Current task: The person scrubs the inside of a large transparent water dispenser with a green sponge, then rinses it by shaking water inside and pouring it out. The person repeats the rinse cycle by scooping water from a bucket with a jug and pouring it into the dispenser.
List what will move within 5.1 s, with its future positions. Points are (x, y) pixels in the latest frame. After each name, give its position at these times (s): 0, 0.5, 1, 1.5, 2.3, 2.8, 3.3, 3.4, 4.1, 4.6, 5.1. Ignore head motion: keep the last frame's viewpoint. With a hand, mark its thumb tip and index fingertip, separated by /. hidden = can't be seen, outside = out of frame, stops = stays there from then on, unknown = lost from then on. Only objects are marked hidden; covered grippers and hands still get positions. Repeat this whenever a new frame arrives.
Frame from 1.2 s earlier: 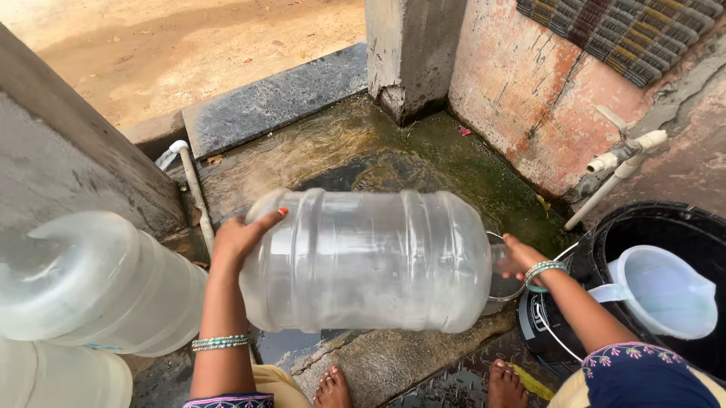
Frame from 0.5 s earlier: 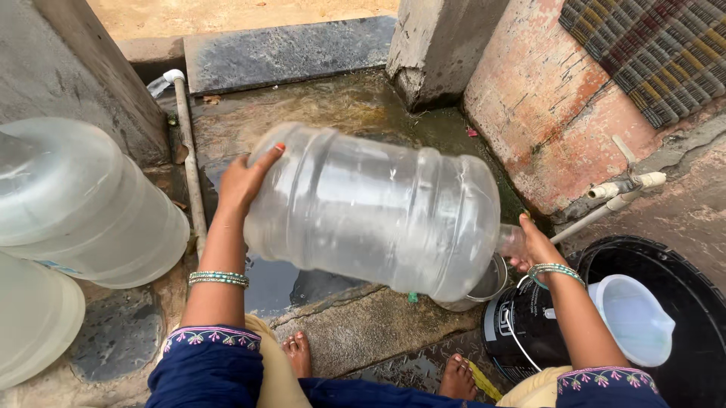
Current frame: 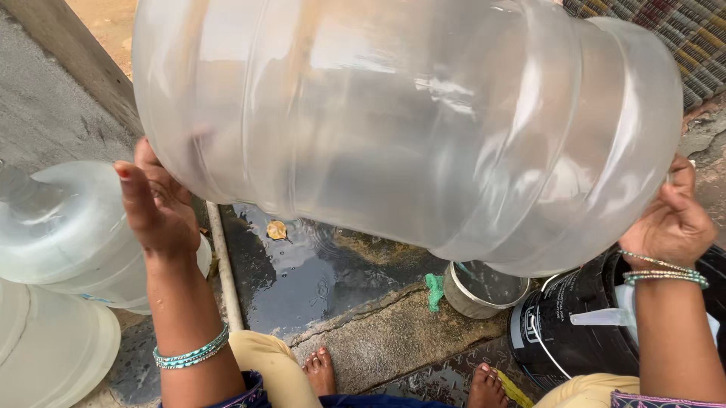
large transparent water jug: (403, 119) (369, 255) (403, 138) (381, 237) (378, 251) (365, 150) (376, 242) (375, 193) (384, 255) (400, 141) (377, 246)
left hand: (131, 166)/(170, 120) (295, 194)/(254, 198) (218, 203)/(208, 132) (292, 190)/(263, 196) (301, 194)/(260, 198) (160, 193)/(194, 135) (290, 190)/(252, 192) (259, 186)/(241, 168) (311, 197)/(284, 217) (232, 185)/(230, 121) (307, 188)/(271, 195)
right hand: (661, 186)/(648, 162) (513, 232)/(502, 251) (633, 191)/(607, 175) (537, 222)/(523, 242) (523, 239)/(514, 274) (622, 188)/(598, 173) (538, 224)/(522, 245) (566, 195)/(543, 209) (532, 233)/(522, 251) (627, 188)/(601, 172) (529, 222)/(519, 246)

